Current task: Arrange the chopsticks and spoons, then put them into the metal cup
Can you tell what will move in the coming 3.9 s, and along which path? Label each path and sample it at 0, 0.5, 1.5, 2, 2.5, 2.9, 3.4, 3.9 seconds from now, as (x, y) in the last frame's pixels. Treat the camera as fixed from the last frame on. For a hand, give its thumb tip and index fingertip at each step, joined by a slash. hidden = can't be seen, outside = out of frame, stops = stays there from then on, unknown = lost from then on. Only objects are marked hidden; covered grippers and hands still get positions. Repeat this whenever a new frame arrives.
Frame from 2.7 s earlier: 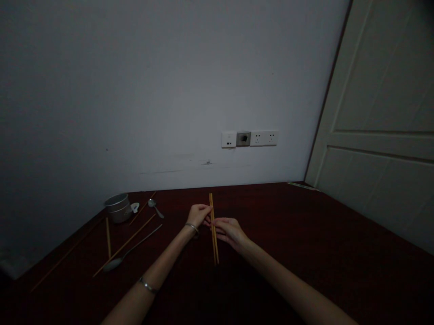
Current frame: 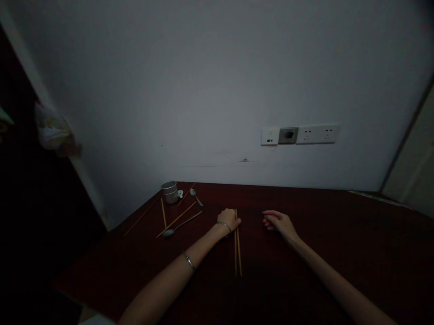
wooden chopstick: (143, 215) (143, 215) (141, 217) (142, 217) (139, 201) (163, 189) (218, 197) (239, 199)
wooden chopstick: (163, 212) (163, 212) (163, 215) (160, 210) (158, 205) (179, 190) (224, 197) (240, 200)
left hand: (240, 220)/(234, 218) (217, 206)/(212, 210) (147, 214)/(144, 216) (146, 215)/(146, 216) (142, 195)/(141, 202) (165, 183)/(166, 186) (219, 189)/(220, 191) (239, 193)/(239, 194)
right hand: (265, 217)/(263, 214) (257, 213)/(256, 211) (162, 212)/(165, 211) unknown

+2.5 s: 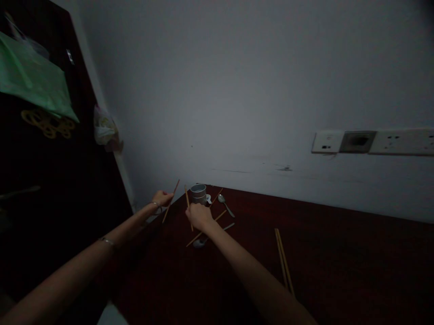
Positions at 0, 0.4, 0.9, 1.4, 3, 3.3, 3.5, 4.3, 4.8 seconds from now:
wooden chopstick: (171, 201) (199, 194) (265, 212) (293, 220) (316, 253) (319, 254) (308, 253) (297, 275) (292, 274)
wooden chopstick: (189, 209) (215, 196) (272, 213) (293, 220) (317, 254) (320, 255) (310, 253) (300, 274) (297, 273)
left hand: (174, 195)/(172, 202) (200, 187)/(201, 190) (266, 203)/(265, 204) (292, 211)/(291, 212) (326, 243)/(321, 241) (328, 245)/(320, 242) (310, 230)/(304, 234) (284, 242)/(275, 243) (284, 245)/(277, 244)
right hand: (188, 209)/(191, 212) (215, 199)/(214, 206) (276, 217)/(275, 228) (298, 220)/(295, 231) (315, 217)/(313, 222) unknown

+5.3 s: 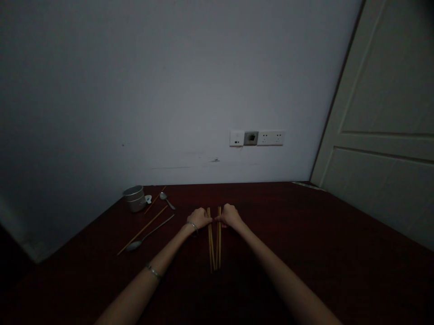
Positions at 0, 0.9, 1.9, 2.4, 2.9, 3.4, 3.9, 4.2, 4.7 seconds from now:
wooden chopstick: (217, 239) (219, 240) (214, 219) stops
wooden chopstick: (220, 238) (221, 240) (215, 218) stops
wooden chopstick: (155, 200) (155, 200) (155, 200) (155, 200) (155, 201) (153, 205) (153, 205) (154, 200) (175, 180)
left hand: (211, 220)/(207, 222) (211, 220)/(207, 222) (155, 218)/(151, 220) (155, 221)/(153, 223) (154, 222)/(153, 223) (155, 222)/(153, 224) (154, 222)/(153, 224) (155, 221)/(153, 224) (154, 217)/(153, 219)
right hand: (216, 221)/(221, 220) (215, 214)/(222, 222) (212, 191)/(213, 195) (186, 189)/(185, 192) (166, 188)/(168, 188) (159, 192)/(166, 191) (161, 191)/(165, 191) (162, 186)/(165, 187) (183, 167)/(186, 169)

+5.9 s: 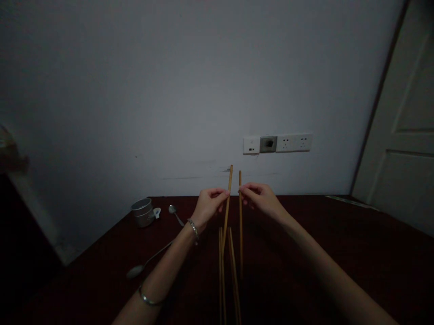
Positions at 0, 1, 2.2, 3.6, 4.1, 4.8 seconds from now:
wooden chopstick: (227, 209) (236, 215) (239, 226) (242, 274) stops
wooden chopstick: (241, 221) (238, 215) (241, 225) (245, 277) stops
left hand: (231, 192)/(229, 198) (238, 203)/(235, 208) (239, 209)/(237, 214) (231, 230)/(227, 236) (228, 227)/(225, 236) (223, 223)/(221, 232)
right hand: (239, 187)/(239, 195) (237, 192)/(238, 198) (234, 199)/(235, 203) (237, 233)/(241, 241) (238, 240)/(240, 241) (237, 241)/(241, 245)

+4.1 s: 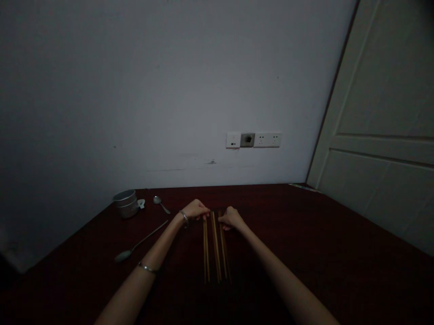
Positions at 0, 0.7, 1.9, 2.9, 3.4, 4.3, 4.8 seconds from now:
long metal spoon: (142, 241) (142, 241) (142, 241) (144, 240) (145, 239) (212, 196) (225, 199)
left hand: (212, 210)/(209, 218) (208, 207)/(206, 215) (204, 203)/(203, 210) (145, 239)/(147, 237) (145, 240)/(148, 240) (212, 199)/(212, 198) (227, 201)/(225, 201)
right hand: (219, 221)/(221, 222) (219, 222)/(222, 224) (218, 216)/(223, 221) (223, 205)/(225, 209) (223, 204)/(226, 208) (222, 190)/(221, 188) (229, 182)/(231, 183)

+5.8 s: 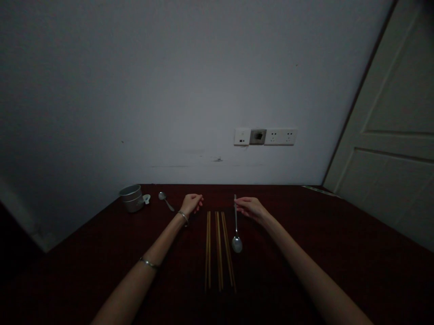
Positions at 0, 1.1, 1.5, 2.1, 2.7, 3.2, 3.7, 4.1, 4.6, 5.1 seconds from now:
long metal spoon: (236, 224) (235, 235) (235, 237) (235, 239) stops
left hand: (202, 196)/(203, 201) (201, 205)/(203, 210) (201, 207)/(203, 210) (201, 206)/(203, 210) (200, 207)/(203, 211) (192, 192)/(193, 197) (166, 201)/(171, 200) (164, 204)/(169, 204) (166, 203)/(168, 205) (170, 196)/(172, 197)
right hand: (235, 200)/(236, 202) (230, 211)/(233, 214) (230, 215)/(233, 219) (230, 219)/(233, 222) (235, 210)/(237, 213) (248, 208)/(247, 209) stops

